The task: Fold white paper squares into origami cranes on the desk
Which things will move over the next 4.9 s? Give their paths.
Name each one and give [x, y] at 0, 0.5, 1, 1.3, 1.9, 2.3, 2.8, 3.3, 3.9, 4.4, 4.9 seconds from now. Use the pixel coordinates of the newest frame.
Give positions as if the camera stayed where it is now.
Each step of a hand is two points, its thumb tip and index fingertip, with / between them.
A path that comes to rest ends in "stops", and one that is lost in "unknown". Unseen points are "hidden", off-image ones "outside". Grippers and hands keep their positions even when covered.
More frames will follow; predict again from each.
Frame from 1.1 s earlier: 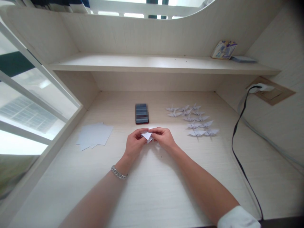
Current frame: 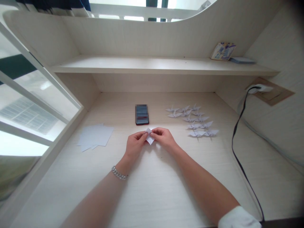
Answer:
partly folded white origami paper: [150, 137] [151, 134] [151, 135] [152, 135] [151, 135] [151, 135] [150, 135] [151, 137] [150, 137] [152, 143] [153, 144]
left hand: [148, 134]/[150, 133] [147, 133]/[149, 133] [149, 136]/[150, 133] [148, 134]/[150, 134] [150, 136]/[150, 134] [149, 135]/[150, 133] [148, 134]/[150, 132] [150, 135]/[150, 133] [150, 135]/[150, 134] [152, 140]/[153, 141] [153, 142]/[152, 144]

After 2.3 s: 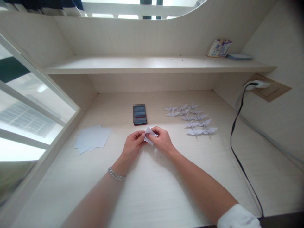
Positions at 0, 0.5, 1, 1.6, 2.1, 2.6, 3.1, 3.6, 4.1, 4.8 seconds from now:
partly folded white origami paper: [149, 136] [148, 135] [148, 137] [148, 137] [150, 143] stops
left hand: [146, 135]/[148, 133] [146, 134]/[147, 132] [147, 135]/[148, 133] [148, 136]/[148, 134] [150, 141]/[151, 141] stops
right hand: [149, 135]/[148, 134] [149, 134]/[147, 133] [149, 133]/[146, 133] [148, 134]/[145, 134] [150, 135]/[148, 131] [151, 134]/[150, 131] [151, 133]/[151, 130] [153, 131]/[151, 129] [149, 134]/[149, 130] [149, 133]/[149, 135]

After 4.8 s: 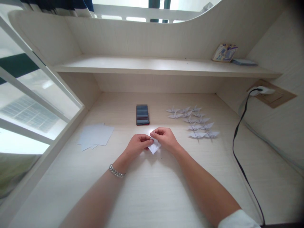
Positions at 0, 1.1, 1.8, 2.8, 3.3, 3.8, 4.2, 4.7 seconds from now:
partly folded white origami paper: [154, 145] [149, 135] [150, 139] [149, 133] [149, 136] stops
left hand: [154, 141]/[154, 143] [153, 140]/[150, 132] [147, 136]/[148, 135] [151, 137]/[147, 130] [147, 134]/[145, 129] [147, 135]/[145, 130] [145, 132]/[144, 129] [149, 136]/[147, 132]

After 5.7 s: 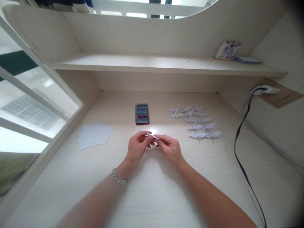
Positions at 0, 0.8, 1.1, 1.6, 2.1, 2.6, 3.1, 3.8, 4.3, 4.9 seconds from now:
partly folded white origami paper: [152, 137] [152, 138] [154, 137] [155, 138] [154, 141] [152, 142] [152, 145] [152, 141] stops
left hand: [153, 137]/[152, 134] [150, 137]/[152, 133] [150, 138]/[151, 133] [150, 138]/[152, 134] [155, 143]/[152, 136] [155, 145]/[152, 136] [156, 145]/[155, 139] [153, 140]/[153, 139] [153, 138]/[152, 139] [151, 143]/[153, 136]
right hand: [157, 140]/[154, 136] [159, 141]/[154, 137] [161, 137]/[158, 132] [161, 136]/[159, 132] [159, 138]/[157, 136] [159, 139]/[156, 137] stops

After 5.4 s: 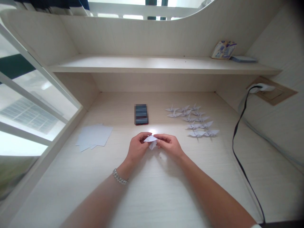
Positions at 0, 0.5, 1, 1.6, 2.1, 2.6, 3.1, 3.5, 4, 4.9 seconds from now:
left hand: [152, 141]/[152, 135] [154, 141]/[154, 138] [155, 142]/[155, 137] [157, 143]/[157, 135] [158, 144]/[157, 135] [157, 141]/[156, 137] [154, 142]/[156, 137] [156, 142]/[155, 136] [154, 140]/[152, 134] [153, 137]/[150, 135]
right hand: [157, 141]/[153, 137] [156, 141]/[153, 138] [154, 142]/[153, 139] [157, 138]/[156, 140] [158, 138]/[156, 140] [157, 139]/[156, 139] [158, 141]/[155, 139] [157, 140]/[157, 138] [153, 141]/[152, 145] [153, 140]/[153, 143]

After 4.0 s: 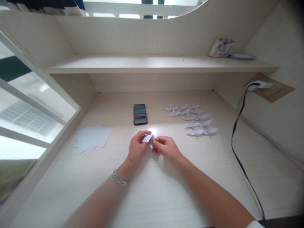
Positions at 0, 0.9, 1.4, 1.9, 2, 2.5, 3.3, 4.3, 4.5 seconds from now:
partly folded white origami paper: [149, 139] [149, 140] [148, 140] [147, 139] [147, 139] [145, 137] stops
left hand: [153, 140]/[150, 134] [151, 137]/[149, 134] [151, 137]/[148, 134] [150, 136]/[148, 134] [150, 136]/[147, 133] [147, 134]/[143, 132] [147, 133]/[141, 132] stops
right hand: [152, 141]/[151, 145] [152, 140]/[152, 143] [152, 141]/[150, 143] [150, 144]/[150, 142] [150, 145]/[150, 141] [148, 142]/[148, 141] [150, 139]/[148, 138] [151, 140]/[150, 140] [152, 139]/[151, 140]

